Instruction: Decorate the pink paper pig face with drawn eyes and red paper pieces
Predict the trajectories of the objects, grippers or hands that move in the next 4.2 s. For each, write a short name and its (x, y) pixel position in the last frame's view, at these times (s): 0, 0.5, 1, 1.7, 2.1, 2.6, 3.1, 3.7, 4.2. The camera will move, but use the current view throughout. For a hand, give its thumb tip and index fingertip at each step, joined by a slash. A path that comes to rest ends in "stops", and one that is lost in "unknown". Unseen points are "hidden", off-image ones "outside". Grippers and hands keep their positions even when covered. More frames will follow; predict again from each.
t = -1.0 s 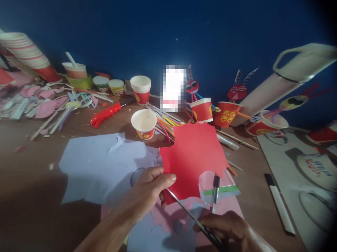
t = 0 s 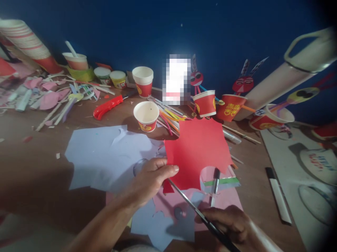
red paper sheet with cut edges: (197, 152) (204, 151) (203, 123) (200, 151) (199, 150) (144, 134) (150, 151) (155, 169) (155, 169)
black-handled scissors: (202, 216) (200, 217) (195, 212) (200, 216) (200, 216) (187, 224) (209, 212) (219, 207) (218, 207)
left hand: (178, 165)/(173, 173) (179, 166)/(176, 173) (164, 156)/(161, 163) (175, 167)/(171, 173) (174, 166)/(169, 172) (118, 161)/(117, 160) unknown
right hand: outside/(191, 233) outside/(191, 235) outside/(194, 234) outside/(197, 240) outside/(196, 244) outside outside/(199, 220) (225, 243)/(202, 210) (230, 247)/(199, 199)

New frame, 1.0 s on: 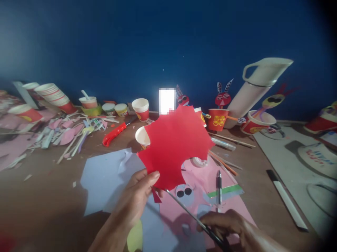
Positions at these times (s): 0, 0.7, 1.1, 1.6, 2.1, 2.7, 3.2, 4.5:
red paper sheet with cut edges: (175, 146) (188, 163) (188, 162) (143, 156) (142, 165) (141, 174) stops
black-handled scissors: (199, 223) (204, 227) (203, 226) (194, 238) (212, 221) (219, 215) (217, 214) (217, 147)
small red paper piece: hidden hidden hidden (164, 213) (164, 213) (164, 213) (168, 215) (209, 169)
left hand: (162, 172)/(160, 177) (173, 179)/(172, 186) (173, 179)/(171, 186) (127, 181)/(126, 181) unknown
right hand: outside/(201, 246) outside outside outside outside/(205, 232) (228, 250)/(206, 221) (228, 249)/(201, 210) (212, 172)/(208, 151)

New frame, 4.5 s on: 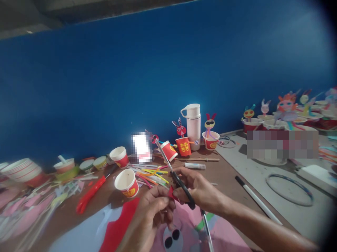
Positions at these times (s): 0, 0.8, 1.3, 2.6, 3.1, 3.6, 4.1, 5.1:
small red paper piece: (173, 195) (170, 192) (171, 194) (171, 195) (164, 190) (171, 200) stops
left hand: (171, 197)/(170, 197) (168, 192)/(163, 199) (166, 186)/(166, 194) (171, 198)/(170, 202) (160, 192)/(161, 197) (170, 201)/(169, 207) (165, 196)/(168, 205) (170, 203)/(168, 207)

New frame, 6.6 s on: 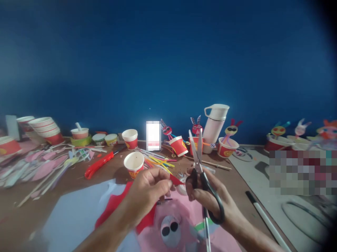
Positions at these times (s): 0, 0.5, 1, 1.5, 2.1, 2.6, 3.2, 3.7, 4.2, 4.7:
black-handled scissors: (199, 168) (200, 177) (204, 187) (202, 175) (205, 170) (197, 205) (197, 207) (195, 206) (196, 207) (198, 204)
small red paper piece: (176, 181) (187, 194) (185, 200) (186, 201) (185, 189) (179, 184) (186, 190) (185, 190) (182, 188) (180, 189)
left hand: (171, 182)/(169, 186) (185, 191)/(184, 199) (188, 199)/(182, 210) (184, 188)/(186, 208) (185, 193)/(181, 201) (175, 189)/(172, 192) (180, 195)/(179, 201) (181, 193)/(181, 201) (180, 192)/(179, 198) (180, 191)/(176, 198)
right hand: (192, 191)/(190, 181) (195, 195)/(193, 179) (195, 197)/(194, 181) (189, 195)/(191, 179) (193, 185)/(194, 178) (200, 214)/(190, 217) (211, 235)/(194, 207) (209, 232)/(195, 210) (203, 235)/(195, 209) (204, 232)/(195, 221)

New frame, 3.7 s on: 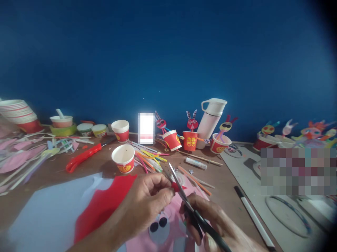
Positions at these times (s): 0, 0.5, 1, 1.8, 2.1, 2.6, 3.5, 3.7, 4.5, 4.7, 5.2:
black-handled scissors: (187, 203) (187, 203) (190, 201) (201, 189) (200, 194) (206, 192) (203, 196) (198, 201) (192, 209) (190, 211) (190, 212)
small red paper piece: (177, 187) (174, 185) (172, 185) (184, 206) (191, 216) (198, 219) (189, 220) (189, 225) (177, 192) (176, 190) (177, 193)
left hand: (173, 191)/(172, 199) (172, 189)/(170, 195) (172, 188)/(167, 196) (185, 203)/(177, 214) (191, 215)/(182, 228) (202, 215)/(194, 212) (186, 220)/(183, 216) (187, 225)/(186, 221) (177, 197)/(174, 201) (176, 196)/(175, 200) (177, 199)/(178, 203)
right hand: (201, 232)/(186, 207) (193, 233)/(186, 206) (195, 232)/(186, 218) (196, 216)/(193, 192) (203, 224)/(194, 198) (208, 224)/(198, 201) (196, 232)/(198, 206) (195, 230)/(193, 205) (192, 238)/(188, 224) (196, 251)/(189, 230) outside/(187, 231)

